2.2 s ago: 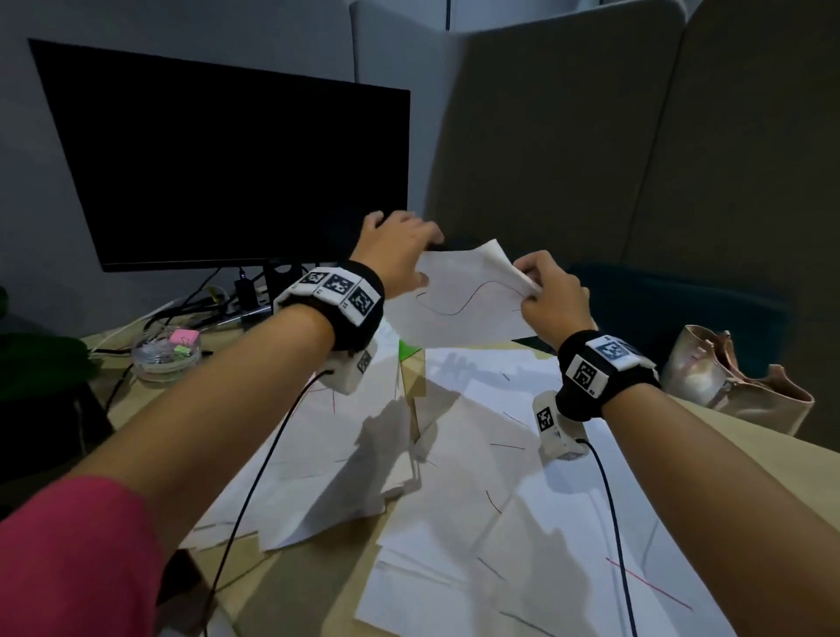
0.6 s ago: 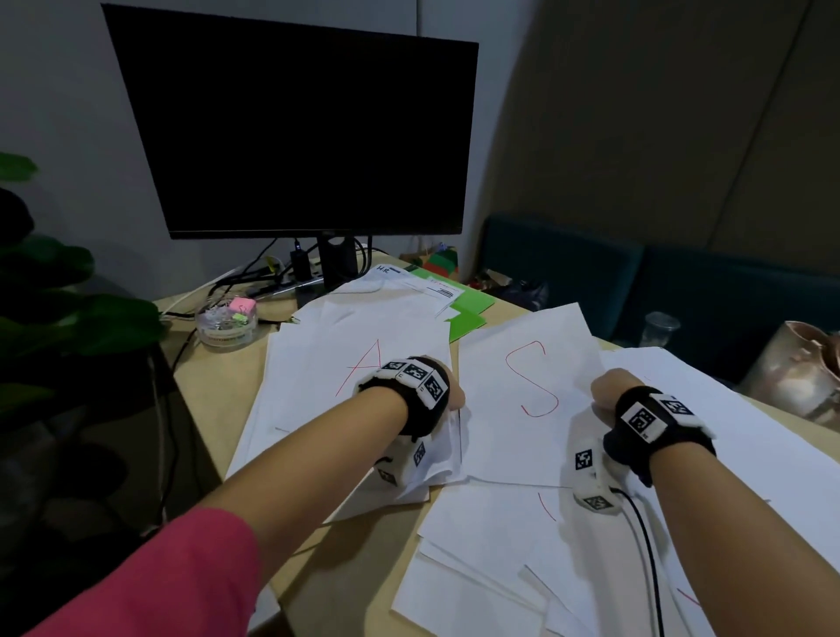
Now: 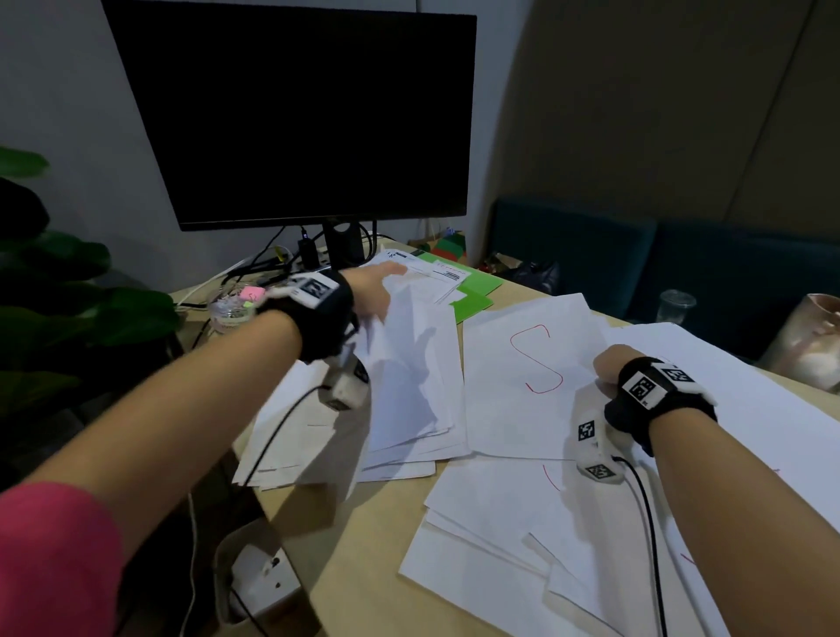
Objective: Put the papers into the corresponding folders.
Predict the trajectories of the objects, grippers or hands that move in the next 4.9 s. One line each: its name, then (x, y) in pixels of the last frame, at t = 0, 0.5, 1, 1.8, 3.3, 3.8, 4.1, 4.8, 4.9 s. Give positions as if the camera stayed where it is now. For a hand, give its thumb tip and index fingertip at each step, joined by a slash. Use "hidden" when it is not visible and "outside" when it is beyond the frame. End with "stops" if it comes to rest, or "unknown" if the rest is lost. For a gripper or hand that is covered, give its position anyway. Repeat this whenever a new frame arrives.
white sheet with red letter S: (533, 370) (537, 376) (510, 362) stops
stack of white sheets with red A on top: (387, 374) (353, 356) (412, 381) (384, 378) (336, 380) (340, 382) (338, 382) (313, 384) (313, 384)
white sheet with red letter T: hidden hidden hidden hidden (373, 344) (373, 344) (373, 344) (367, 367) (367, 364)
left hand: (383, 312)/(404, 269) (354, 296)/(377, 294) (416, 378)/(416, 349) (389, 375)/(409, 331) (308, 364)/(317, 348) (323, 357)/(292, 288) (329, 347)/(305, 304) (271, 364)/(295, 336) (270, 365)/(294, 337)

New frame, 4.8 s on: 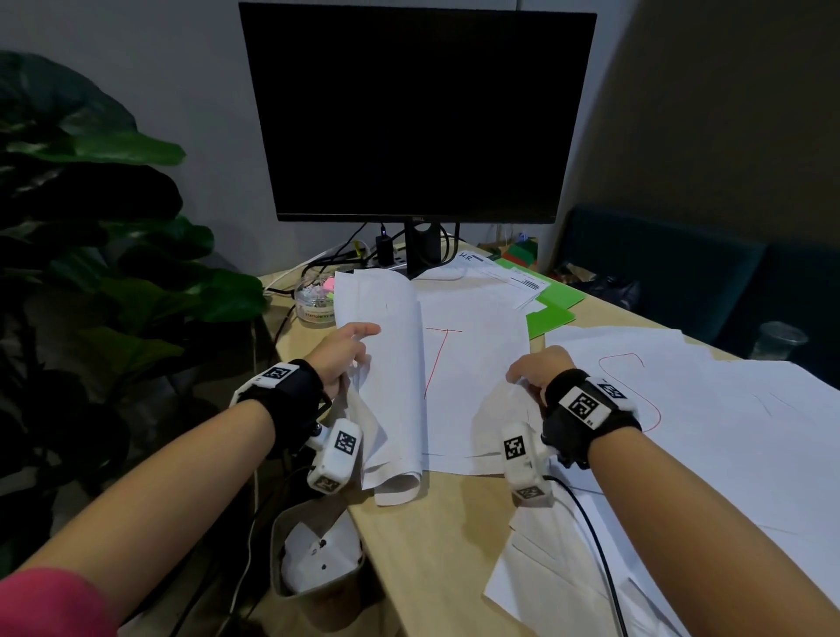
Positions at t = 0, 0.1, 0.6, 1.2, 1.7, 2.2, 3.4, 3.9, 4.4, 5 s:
white sheet with red letter S: (631, 390) (631, 390) (631, 390) (631, 390) (631, 390) (634, 415) (543, 306) (475, 371) (465, 369) hidden
stack of white sheets with red A on top: (388, 381) (388, 381) (392, 384) (397, 385) (398, 383) (410, 383) (413, 368) (416, 364) (417, 368) (430, 382)
left hand: (356, 357)/(379, 332) (356, 358)/(378, 333) (359, 361)/(382, 335) (382, 361)/(383, 341) (388, 359)/(389, 341) (403, 360)/(402, 344) (408, 334)/(410, 315) (418, 328)/(422, 310) (427, 338)/(432, 320) (427, 351)/(423, 348)
right hand: (517, 382)/(527, 380) (513, 375)/(531, 372) (518, 352)/(529, 341) (513, 351)/(510, 347) (609, 403)/(646, 365) (648, 436)/(696, 432) (603, 311)/(600, 305) (525, 368)/(529, 358) (492, 379)/(486, 379) (441, 375)/(442, 372)

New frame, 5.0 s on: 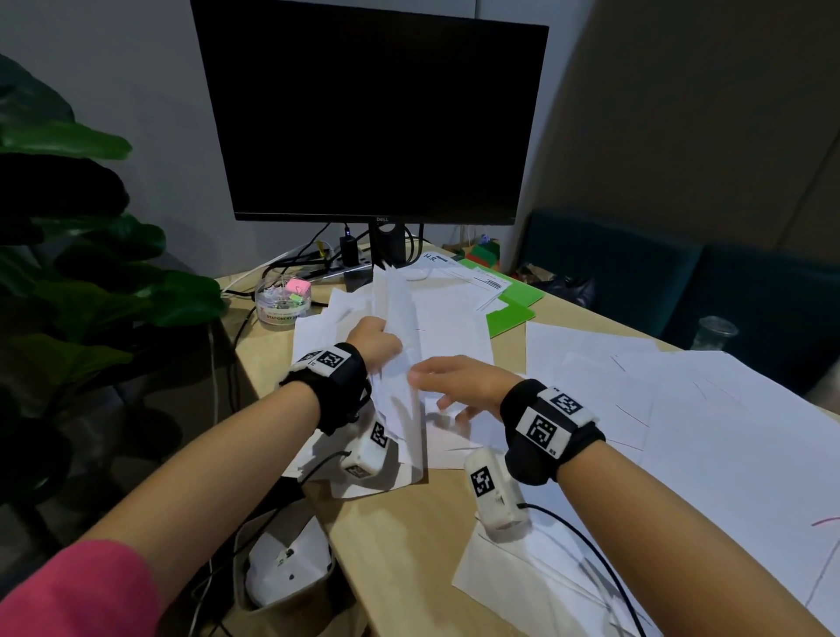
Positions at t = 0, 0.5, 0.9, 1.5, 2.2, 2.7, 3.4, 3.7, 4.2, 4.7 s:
stack of white sheets with red A on top: (396, 381) (364, 375) (386, 381) (401, 377) (413, 380) (423, 383) (430, 385) (430, 388) (429, 381) (429, 377)
white sheet with red letter Y: hidden hidden hidden hidden (566, 408) (566, 408) (566, 408) (560, 399) (591, 335) (624, 314)
left hand: (393, 351)/(389, 347) (360, 343)/(359, 342) (377, 354)/(388, 317) (413, 366)/(405, 365) (434, 372)/(414, 349) (448, 375)/(429, 337) (449, 383)/(437, 330) stops
right hand: (407, 374)/(408, 371) (473, 374)/(483, 372) (452, 365)/(455, 358) (469, 383)/(471, 388) (550, 458)/(590, 452) (571, 415)/(597, 414) (558, 402)/(582, 358) (579, 390)/(588, 369) (638, 267)/(623, 267) (674, 232)/(666, 242)

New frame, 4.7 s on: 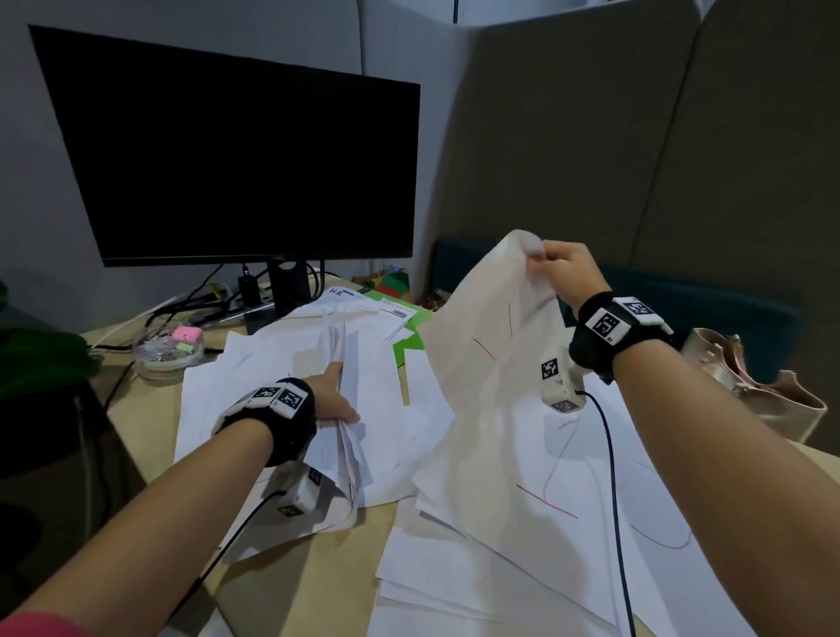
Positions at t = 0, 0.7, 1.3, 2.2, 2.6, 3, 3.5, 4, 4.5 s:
stack of white sheets with red A on top: (335, 414) (322, 408) (308, 409) (326, 413) (262, 407) (230, 416) (246, 427) (265, 433) (274, 427)
white sheet with red letter Y: (496, 335) (445, 262) (434, 320) (478, 437) (444, 441) stops
white sheet with red letter U: hidden hidden hidden hidden (336, 410) (336, 410) (331, 410) (311, 392) hidden
left hand: (354, 419)/(340, 366) (342, 417)/(319, 362) (315, 408)/(309, 358) (328, 389)/(333, 403) (249, 378)/(282, 362) (198, 391)/(230, 367) (205, 410)/(240, 387) (252, 424)/(270, 421) (280, 366)/(275, 401)
right hand: (532, 260)/(528, 268) (527, 185)/(507, 182) (522, 224)/(511, 236) (537, 358)/(532, 349) (381, 386)/(403, 388) (363, 442)/(388, 429) (360, 435)/(384, 429) (341, 388)/(337, 393) (303, 408)/(303, 408)

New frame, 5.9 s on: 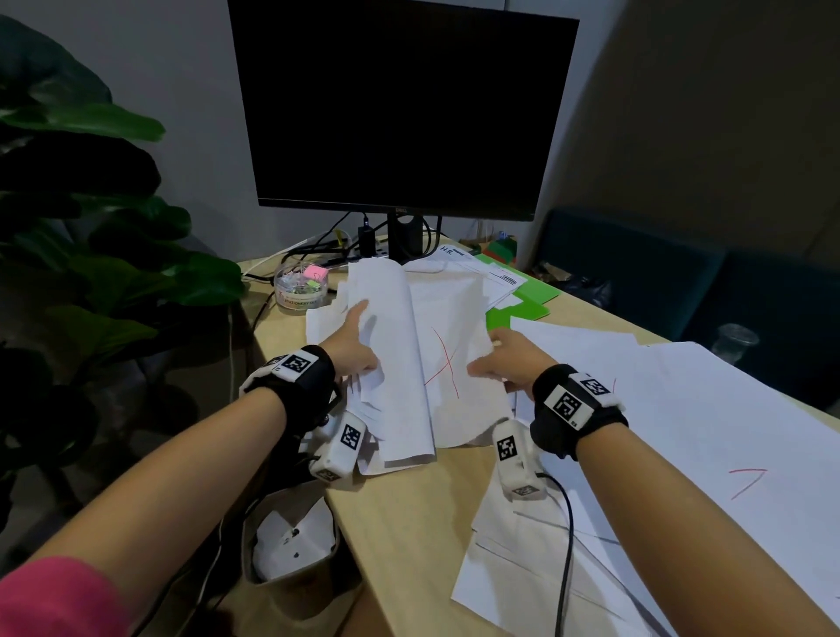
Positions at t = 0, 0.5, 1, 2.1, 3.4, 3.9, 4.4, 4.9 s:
stack of white sheets with red A on top: (391, 365) (395, 359) (401, 362) (379, 359) (354, 353) (368, 351) (396, 340) (404, 348)
white sheet with red letter Y: (606, 374) (606, 374) (592, 436) (584, 369) (485, 329) (435, 365) (442, 354) hidden
left hand: (370, 365)/(367, 307) (398, 343)/(384, 360) (389, 363)/(377, 365) (358, 354)/(341, 351) (344, 353)/(317, 348) (355, 342)/(339, 336) (392, 331)/(387, 321) (453, 345)/(467, 335)
right hand: (470, 372)/(475, 354) (386, 393)/(403, 366) (574, 407)/(609, 400) (650, 300)/(651, 302) (566, 316)/(559, 304) (497, 351)/(496, 348) (480, 360)/(472, 356) (516, 362)/(505, 369)

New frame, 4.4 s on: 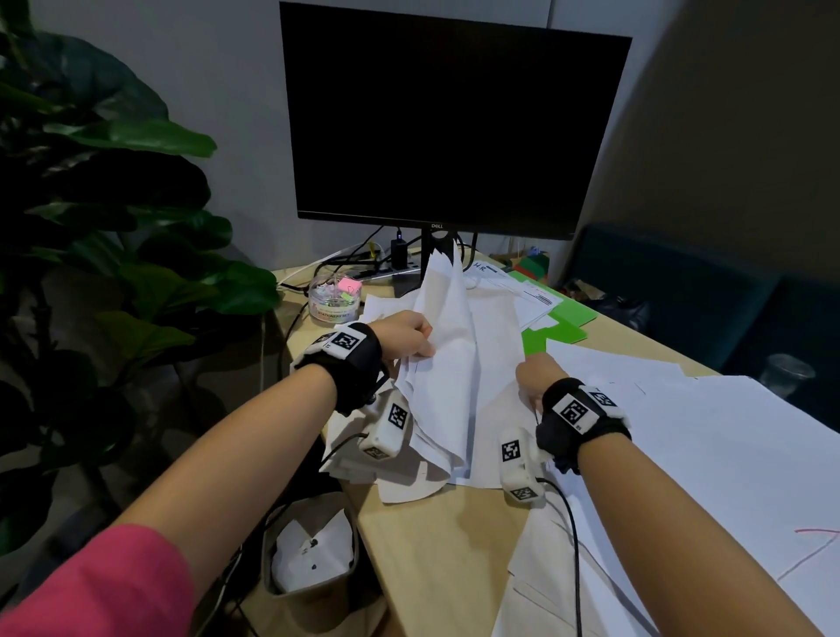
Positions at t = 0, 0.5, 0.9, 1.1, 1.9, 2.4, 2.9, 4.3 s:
stack of white sheets with red A on top: (438, 368) (446, 375) (450, 382) stops
white sheet with red number 3: hidden hidden (619, 402) (619, 402) (627, 390) (629, 366) (666, 296) (642, 302)
left hand: (427, 352)/(423, 342) (490, 369)/(503, 358) (563, 397)/(537, 356) (582, 391)/(557, 385) (576, 376)/(565, 370) (608, 370)/(600, 379) (629, 274)/(625, 279) (554, 257)/(567, 247)
right hand: (516, 386)/(507, 380) (555, 391)/(543, 397) (670, 442)/(681, 434) (667, 459)/(694, 475) unknown

